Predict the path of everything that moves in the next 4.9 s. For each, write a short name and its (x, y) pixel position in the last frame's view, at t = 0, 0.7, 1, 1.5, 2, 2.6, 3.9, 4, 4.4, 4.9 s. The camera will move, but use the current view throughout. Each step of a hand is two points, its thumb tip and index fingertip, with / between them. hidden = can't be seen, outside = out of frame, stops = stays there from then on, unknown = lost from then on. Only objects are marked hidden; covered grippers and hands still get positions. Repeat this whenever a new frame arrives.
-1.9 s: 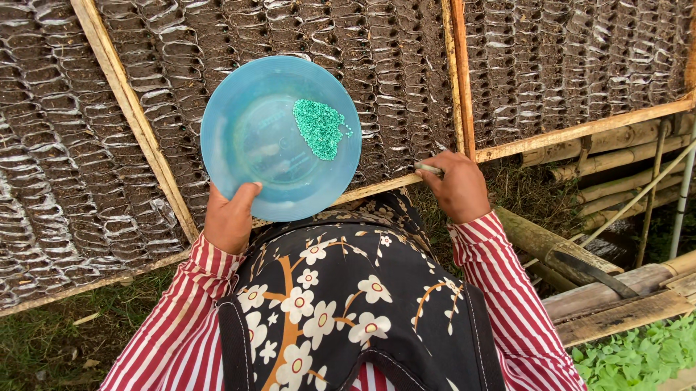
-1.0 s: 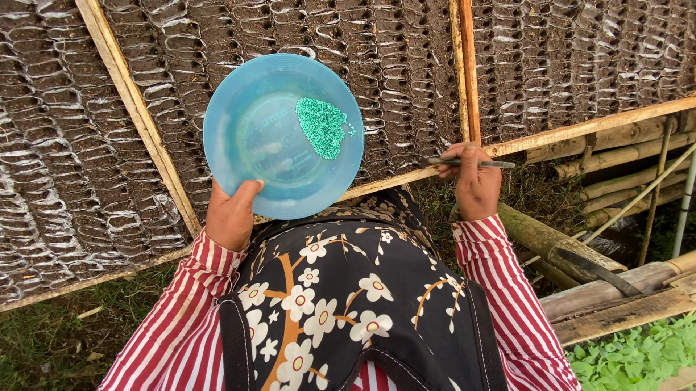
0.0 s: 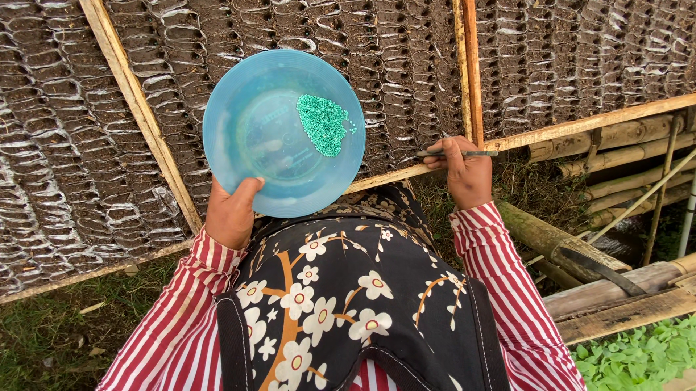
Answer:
blue plastic plate of green seeds: (284, 134) (283, 133) (282, 134) (285, 132) (286, 133) (315, 139) (304, 135) (310, 134) (319, 135) (301, 124)
thin grey-green dibbing stick: (457, 153) (461, 156) (451, 163) (447, 171) (453, 183) (426, 134) (435, 135) (437, 130) (416, 123) (457, 120)
left hand: (261, 180)/(245, 151) (260, 180)/(242, 155) (260, 180)/(241, 152) (261, 178)/(242, 153) (262, 179)/(245, 153) (284, 183)/(275, 154) (281, 179)/(267, 154) (285, 181)/(272, 152) (287, 178)/(281, 150) (274, 171)/(263, 144)
right hand: (447, 135)/(429, 148) (451, 137)/(434, 152) (433, 152)/(429, 157) (432, 170)/(424, 161) (438, 180)/(425, 175) (403, 151)/(403, 144) (424, 141)/(423, 135) (417, 139)/(414, 135) (384, 132)/(388, 133) (428, 127)/(428, 125)

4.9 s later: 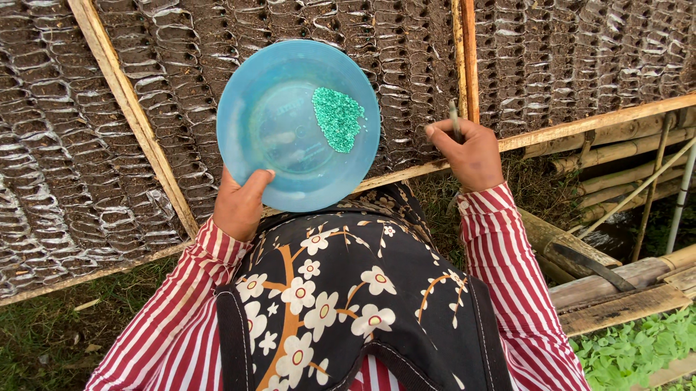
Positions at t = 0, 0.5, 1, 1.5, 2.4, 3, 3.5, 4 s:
blue plastic plate of green seeds: (298, 125) (282, 118) (277, 117) (274, 118) (268, 119) (262, 118) stops
thin grey-green dibbing stick: (456, 123) (430, 129) (423, 124) (453, 108) (420, 112) (424, 104) (458, 96) (448, 102)
left hand: (270, 173)/(260, 146) (254, 167)/(239, 138) (252, 168)/(235, 141) (250, 170)/(234, 142) (245, 175)/(228, 151) (241, 170)/(218, 140) (235, 167)/(215, 141) (227, 175)/(203, 147)
right hand: (426, 129)/(426, 127) (416, 133)/(414, 131) (416, 128)/(417, 122) (442, 92)/(431, 109) (401, 108)/(405, 109) (408, 96)/(406, 105) (449, 85)/(441, 92) (440, 91)/(434, 98)

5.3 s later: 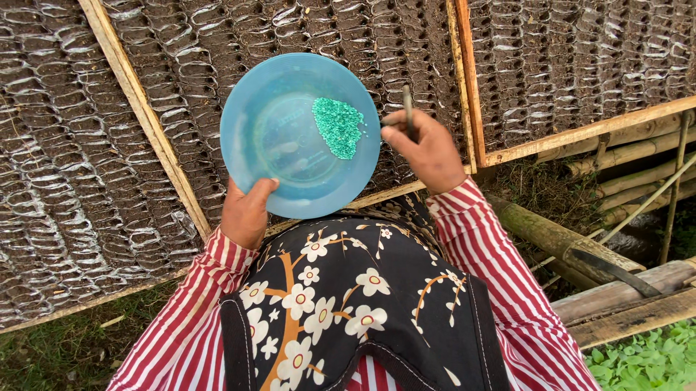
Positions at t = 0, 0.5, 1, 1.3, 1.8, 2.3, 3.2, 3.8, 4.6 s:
blue plastic plate of green seeds: (300, 136) (298, 134) (298, 133) (296, 130) (296, 130) (297, 131) (304, 132) (300, 130) (285, 157)
thin grey-green dibbing stick: (409, 112) (449, 101) (426, 105) (423, 101) (420, 105) (423, 100) (441, 92) (433, 89) (488, 71)
left hand: (271, 180)/(261, 154) (272, 177)/(261, 151) (274, 176)/(262, 152) (274, 175)/(261, 151) (274, 176)/(260, 152) (274, 176)/(260, 152) (278, 176)/(268, 148) (277, 174)/(267, 147) (280, 194)/(267, 171)
right hand: (386, 131)/(384, 123) (420, 111)/(418, 112) (415, 109)/(414, 108) (413, 103)/(414, 105) (413, 111)/(414, 113) (416, 104)/(416, 106) (409, 100)/(409, 98) (422, 94)/(417, 89) (475, 65)/(458, 73)

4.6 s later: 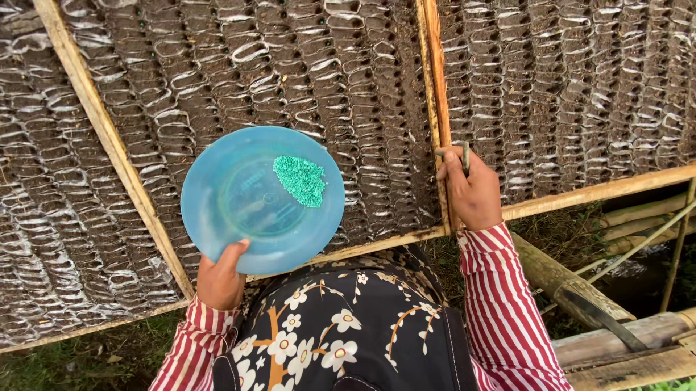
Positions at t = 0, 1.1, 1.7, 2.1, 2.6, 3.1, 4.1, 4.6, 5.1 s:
blue plastic plate of green seeds: (263, 200) (286, 172) (314, 175) (311, 169) (312, 166) (273, 155) (304, 161) (291, 158) (295, 157)
thin grey-green dibbing stick: (465, 157) (428, 139) (391, 138) (406, 130) (411, 129) (418, 122) (394, 127) (418, 107) (418, 101)
left hand: (253, 236)/(244, 212) (278, 222)/(265, 199) (295, 221)/(284, 195) (294, 218)/(282, 189) (295, 214)/(284, 188) (263, 208)/(245, 183) (288, 212)/(274, 183) (279, 209)/(267, 186) (282, 210)/(269, 183)
right hand: (453, 150)/(438, 152) (407, 150)/(403, 145) (366, 163)/(377, 149) (381, 143)/(380, 147) (378, 148)/(382, 144) (394, 136)/(393, 136) (361, 150)/(365, 145) (393, 123)/(392, 119) (391, 109)/(389, 116)

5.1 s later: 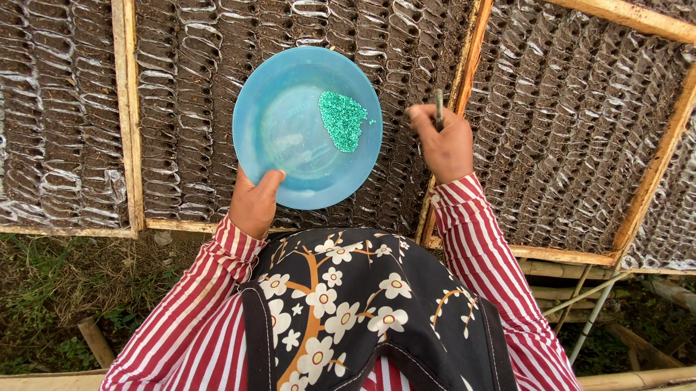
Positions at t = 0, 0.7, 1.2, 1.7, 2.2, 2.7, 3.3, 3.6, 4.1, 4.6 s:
thin grey-green dibbing stick: (439, 110) (433, 110) (430, 108) (429, 116) (440, 120) (426, 114) (447, 103) (430, 109) (427, 106) (418, 108)
left hand: (279, 176)/(273, 145) (272, 173)/(265, 145) (273, 175)/(262, 143) (275, 175)/(267, 147) (276, 172)/(267, 145) (285, 173)/(279, 145) (279, 169)/(273, 138) (272, 166)/(263, 137) (280, 165)/(269, 135) (289, 167)/(283, 134)
right hand: (413, 109)/(409, 116) (420, 89)/(407, 112) (416, 86)/(404, 109) (411, 98)/(408, 118) (426, 99)/(416, 118) (391, 115)/(393, 112) (410, 103)/(409, 104) (411, 111)/(411, 109) (412, 103)/(407, 101) (388, 120)/(389, 115)

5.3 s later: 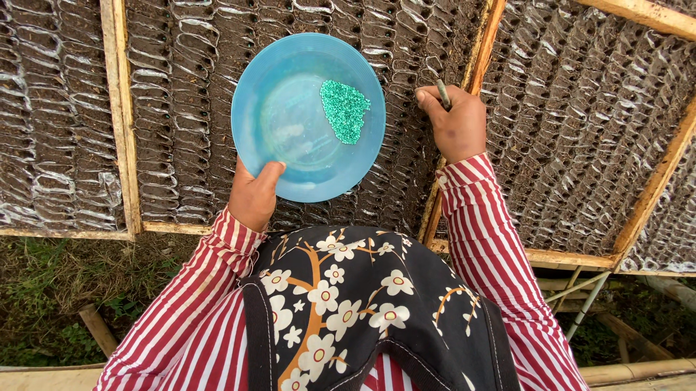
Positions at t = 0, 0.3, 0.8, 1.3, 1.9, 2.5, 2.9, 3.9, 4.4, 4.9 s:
blue plastic plate of green seeds: (309, 117) (309, 116) (317, 117) (318, 116) (316, 108) (310, 103) (313, 98) (314, 88) (307, 86) (306, 87)
thin grey-green dibbing stick: (444, 95) (446, 85) (439, 93) (428, 100) (457, 88) (446, 66) (447, 64) (467, 57) (443, 48) (440, 39)
left hand: (280, 169)/(275, 139) (280, 161)/(271, 132) (287, 164)/(280, 128) (288, 167)/(281, 133) (289, 157)/(282, 125) (282, 148)/(275, 120) (284, 144)/(279, 113) (288, 139)/(275, 104) (281, 138)/(267, 102) (281, 138)/(265, 104)
right hand: (417, 94)/(417, 93) (419, 85)/(421, 80) (410, 100)/(406, 93) (401, 101)/(394, 100) (418, 85)/(416, 82) (433, 59)/(428, 54) (424, 62)/(417, 59) (425, 56)/(423, 56) (430, 52)/(428, 48) (432, 41)/(430, 38)

